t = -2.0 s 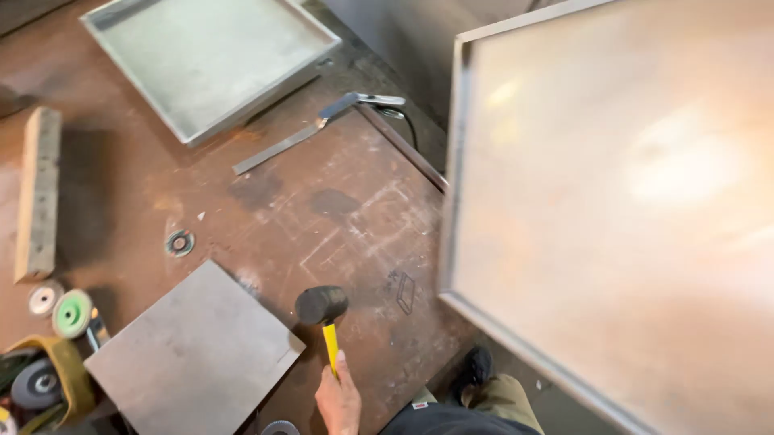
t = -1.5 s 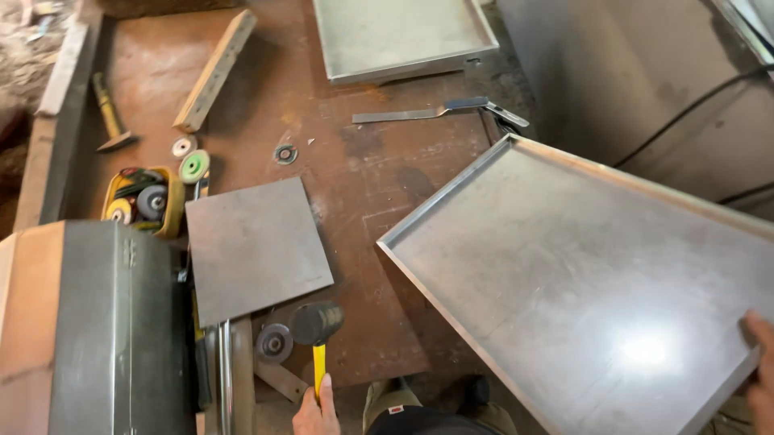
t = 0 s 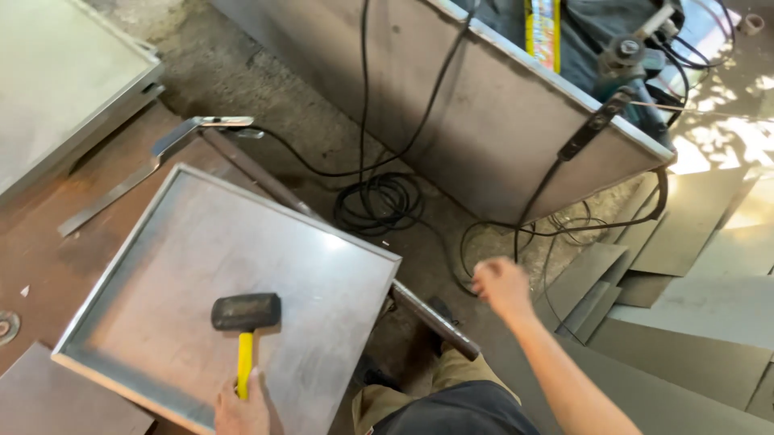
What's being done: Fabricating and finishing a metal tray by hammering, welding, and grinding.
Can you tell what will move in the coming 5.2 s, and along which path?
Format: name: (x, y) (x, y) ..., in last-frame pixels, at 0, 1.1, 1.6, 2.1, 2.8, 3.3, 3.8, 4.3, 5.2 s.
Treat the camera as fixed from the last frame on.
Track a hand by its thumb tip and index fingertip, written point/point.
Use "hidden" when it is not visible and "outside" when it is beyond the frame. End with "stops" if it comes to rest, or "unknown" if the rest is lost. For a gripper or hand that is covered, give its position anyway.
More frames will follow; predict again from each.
rubber mallet with yellow and black handle: (246, 353) (262, 344) (262, 344) (262, 344) (262, 344) (262, 344) (262, 344) (229, 343) (424, 260)
shallow steel tray: (230, 308) (290, 263) (267, 275) (264, 288) (264, 282) (261, 282) (251, 289) (235, 288) (210, 281)
black welding electrode holder with rod: (597, 123) hidden hidden (626, 192) (574, 387) (546, 341) (579, 225) (603, 141) (599, 141)
left hand: (258, 373)/(239, 378) (428, 278)/(415, 248) (424, 284)/(410, 259) (420, 289)/(408, 265) (408, 292)/(415, 270) (408, 290)/(410, 274) (399, 291)/(383, 277) (239, 358)/(222, 365) (367, 304)/(353, 307)

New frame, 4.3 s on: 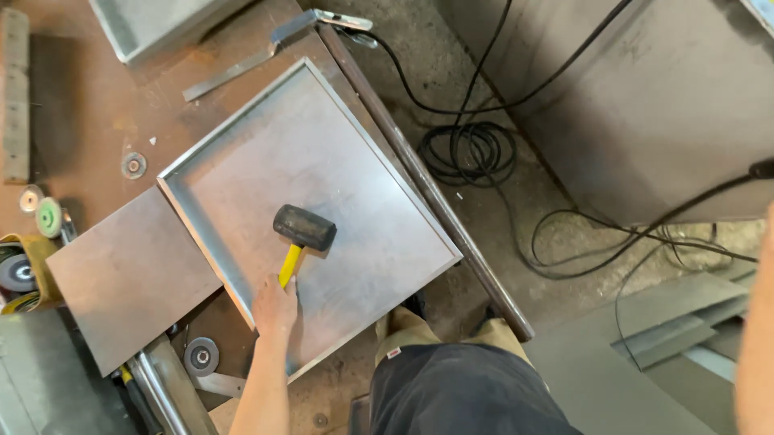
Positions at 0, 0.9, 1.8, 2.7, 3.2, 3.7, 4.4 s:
rubber mallet with yellow and black handle: (289, 267) (495, 247) (474, 260) (313, 231) stops
shallow steel tray: (305, 220) (285, 207) (287, 202) (283, 211) (328, 208) (328, 199) (309, 204)
black welding electrode holder with rod: (764, 169) (759, 169) (759, 169) (759, 169) outside (684, 286) outside
left hand: (294, 283)/(279, 284) (422, 272)/(407, 270) (425, 273)/(409, 274) (436, 267)/(414, 270) (450, 244)/(441, 220) (453, 247)/(455, 233) (447, 245)/(444, 227)
right hand: (740, 209)/(751, 214) (475, 240)/(492, 247) (458, 253)/(473, 258) (476, 189)/(473, 185) outside outside outside/(556, 433)

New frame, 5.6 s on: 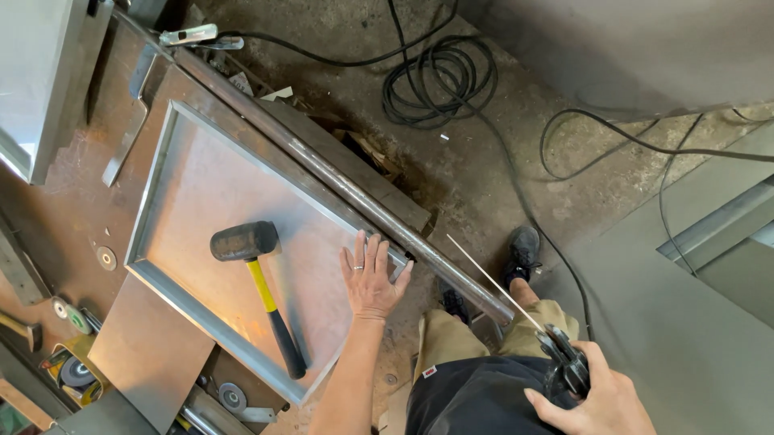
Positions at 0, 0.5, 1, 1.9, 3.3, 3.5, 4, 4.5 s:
shallow steel tray: (256, 248) (260, 251) (248, 253) (239, 266) (243, 265) stops
black welding electrode holder with rod: (567, 364) (566, 335) (546, 377) (459, 417) (467, 404) (471, 408) (466, 401) (466, 405)
left hand: (409, 264)/(384, 243) (393, 264)/(387, 245) (387, 264)/(383, 245) (384, 247)/(381, 232) stops
right hand: (528, 389)/(567, 344) (529, 371)/(559, 334) (520, 410)/(541, 359) (429, 412)/(473, 399) (439, 406)/(475, 384) (439, 407)/(475, 392) (436, 400)/(473, 381) (434, 406)/(471, 372)

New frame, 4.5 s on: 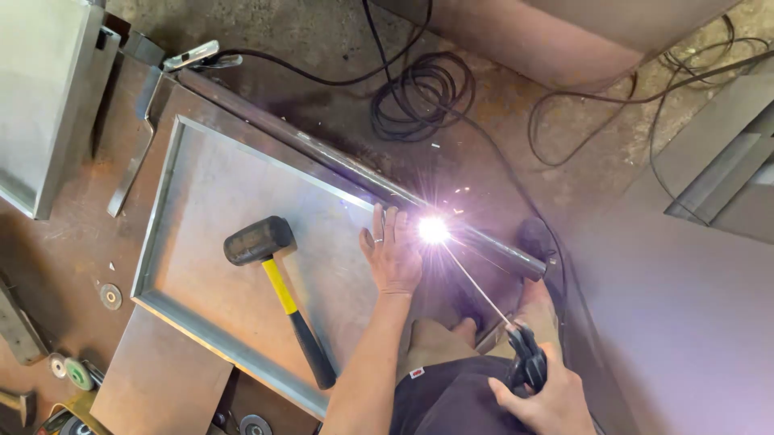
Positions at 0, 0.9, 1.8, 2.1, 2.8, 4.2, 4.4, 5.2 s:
shallow steel tray: (269, 263) (269, 262) (268, 264) (268, 264) (270, 264) (208, 329) stops
black welding electrode holder with rod: (526, 360) (541, 381) (541, 381) (540, 379) (546, 383) hidden hidden hidden
small steel hammer with yellow and black handle: hidden hidden hidden hidden hidden outside outside (207, 408)
left hand: (408, 228)/(402, 213) (407, 230)/(402, 213) (407, 231)/(401, 216) (406, 232)/(401, 215) (421, 241)/(395, 214) outside outside outside
right hand: (490, 382)/(522, 341) (500, 401)/(535, 363) (499, 399)/(537, 365) (499, 400)/(535, 362) (515, 399)/(541, 373) unknown

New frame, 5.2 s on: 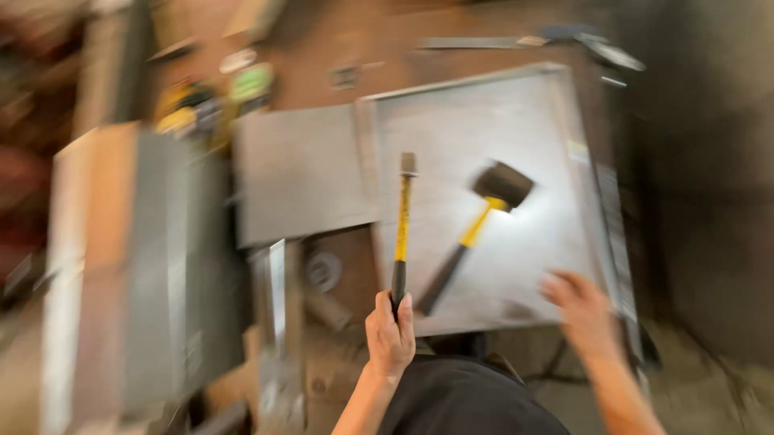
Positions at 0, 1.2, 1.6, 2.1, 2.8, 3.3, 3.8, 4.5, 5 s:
shallow steel tray: (486, 203) (539, 217) (540, 217) (559, 238) (572, 241) (573, 239) (576, 237) (580, 227) (568, 219)
small steel hammer with yellow and black handle: (402, 242) (659, 386) (647, 381) (601, 412) (600, 406) (603, 402) outside (651, 430) outside
left hand: (408, 299)/(403, 297) (602, 345)/(618, 331) (603, 347)/(618, 332) (586, 361)/(604, 341) (580, 365)/(608, 351) (586, 364)/(612, 349) (580, 365)/(607, 351) (576, 364)/(606, 351) (584, 365)/(609, 351)
right hand: (566, 284)/(566, 276) (656, 375)/(642, 390) (643, 373)/(636, 389) (626, 402)/(608, 398) (623, 394)/(607, 394) (624, 390)/(607, 390) (664, 421)/(648, 431) (647, 406)/(637, 427) (657, 416)/(663, 434)

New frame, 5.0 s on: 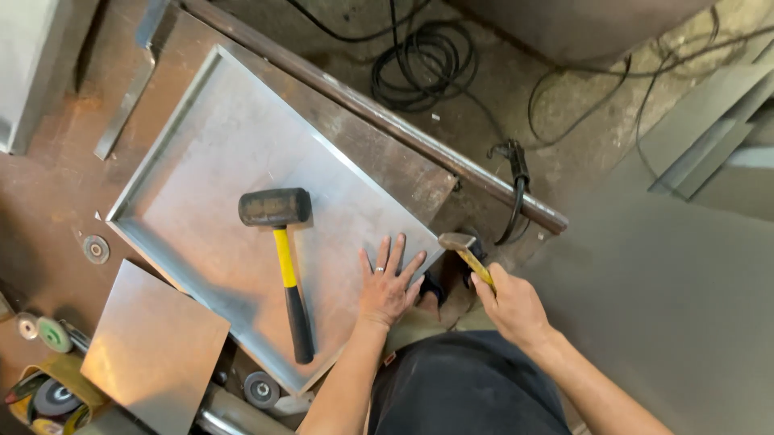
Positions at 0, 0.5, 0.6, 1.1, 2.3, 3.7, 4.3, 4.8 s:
rubber mallet with yellow and black handle: (285, 259) (285, 259) (285, 259) (285, 259) (266, 264) (143, 341) (128, 346) (128, 346)
shallow steel tray: (266, 224) (257, 246) (256, 251) (249, 247) (269, 223) (251, 220) (280, 238) (301, 184)
small steel hammer with yellow and black handle: (493, 288) (490, 264) (490, 272) (478, 265) (440, 259) (396, 256) (410, 289) (370, 288)
left hand: (420, 282)/(423, 254) (424, 268)/(420, 240) (425, 268)/(420, 239) (422, 268)/(419, 240) (280, 311)/(270, 311) (166, 375)/(151, 386) (347, 346)/(361, 365) (288, 288)/(297, 296)
right hand: (476, 280)/(494, 286) (478, 269)/(497, 275) (472, 272)/(489, 275) (470, 266)/(487, 271) (428, 266)/(452, 266) (391, 278)/(404, 258) (401, 319)/(417, 294) (363, 313)/(383, 299)

